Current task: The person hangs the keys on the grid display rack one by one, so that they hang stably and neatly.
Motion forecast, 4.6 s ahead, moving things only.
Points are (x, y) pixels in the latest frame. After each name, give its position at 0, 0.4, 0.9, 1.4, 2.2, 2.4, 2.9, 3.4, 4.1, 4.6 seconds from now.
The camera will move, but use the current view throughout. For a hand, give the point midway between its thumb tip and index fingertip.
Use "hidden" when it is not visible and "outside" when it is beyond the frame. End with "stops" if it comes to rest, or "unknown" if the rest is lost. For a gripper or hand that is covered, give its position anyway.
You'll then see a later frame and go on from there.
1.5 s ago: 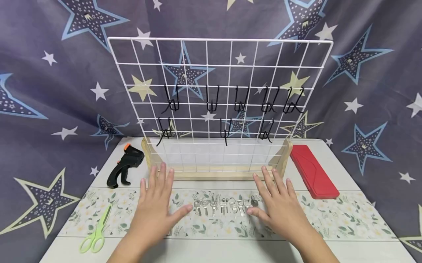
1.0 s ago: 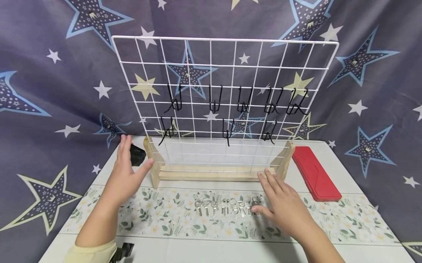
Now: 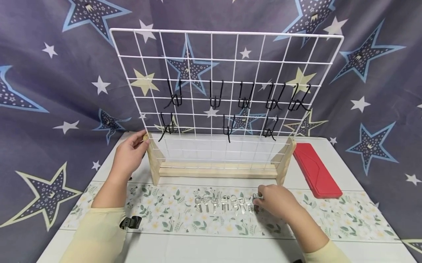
silver key with ring: (256, 204) (256, 204) (256, 205) (260, 198) (258, 182) (263, 174) (275, 160) (274, 149) (271, 146) (269, 143)
right hand: (252, 200) (253, 200) (252, 199) (254, 195) (257, 177) (262, 169) (275, 151) (274, 142) (271, 140) (269, 139)

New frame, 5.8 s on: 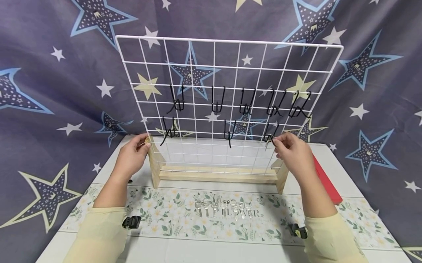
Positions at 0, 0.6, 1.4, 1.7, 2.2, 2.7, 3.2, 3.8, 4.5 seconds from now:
silver key with ring: (249, 210) (249, 210) (249, 210) (249, 209) (250, 207) (248, 200) (240, 191) (236, 174) (230, 162)
right hand: (270, 141) (262, 170) (249, 202) (247, 206) (247, 200) (246, 194) (236, 185) (233, 167) (231, 154)

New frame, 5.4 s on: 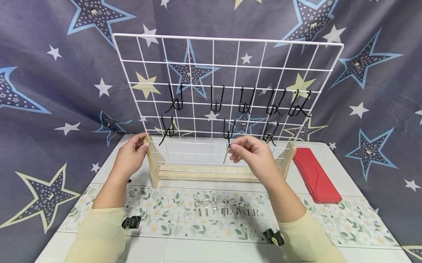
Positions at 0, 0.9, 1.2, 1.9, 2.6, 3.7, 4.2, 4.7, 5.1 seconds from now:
silver key with ring: (227, 154) (228, 148) (228, 145) (227, 141) stops
right hand: (227, 146) (227, 140) (227, 138) (227, 135) (228, 141) (234, 194) (237, 206) (236, 207) (234, 205)

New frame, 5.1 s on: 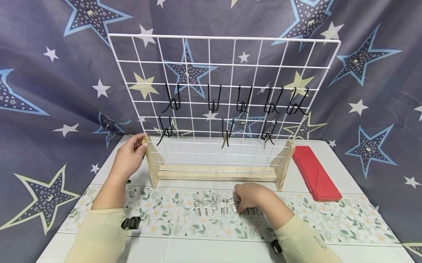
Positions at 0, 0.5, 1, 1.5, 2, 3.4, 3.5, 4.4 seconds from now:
silver key with ring: (238, 207) (239, 206) (244, 201) (240, 195) (228, 187) (197, 180) (194, 179) (179, 171)
right hand: (233, 205) (237, 201) (243, 197) (239, 187) (224, 182) (194, 172) (192, 172) (177, 163)

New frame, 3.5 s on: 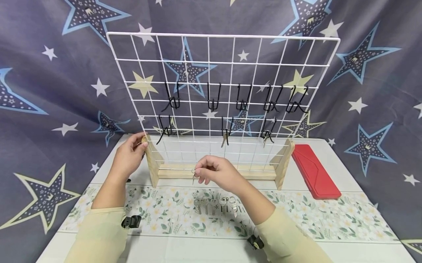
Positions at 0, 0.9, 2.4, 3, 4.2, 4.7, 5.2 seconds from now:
silver key with ring: (194, 178) (179, 170) (158, 155) (159, 150) (165, 140) stops
right hand: (192, 171) (177, 162) (158, 146) (158, 142) (164, 132) (166, 131) (172, 139)

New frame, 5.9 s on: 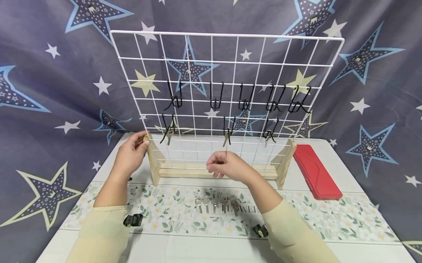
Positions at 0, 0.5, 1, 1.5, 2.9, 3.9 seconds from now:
silver key with ring: (235, 205) (235, 205) (235, 205) (234, 204) (232, 189) (241, 173)
right hand: (204, 166) (221, 183) (226, 195) (228, 201) (229, 183) (238, 165)

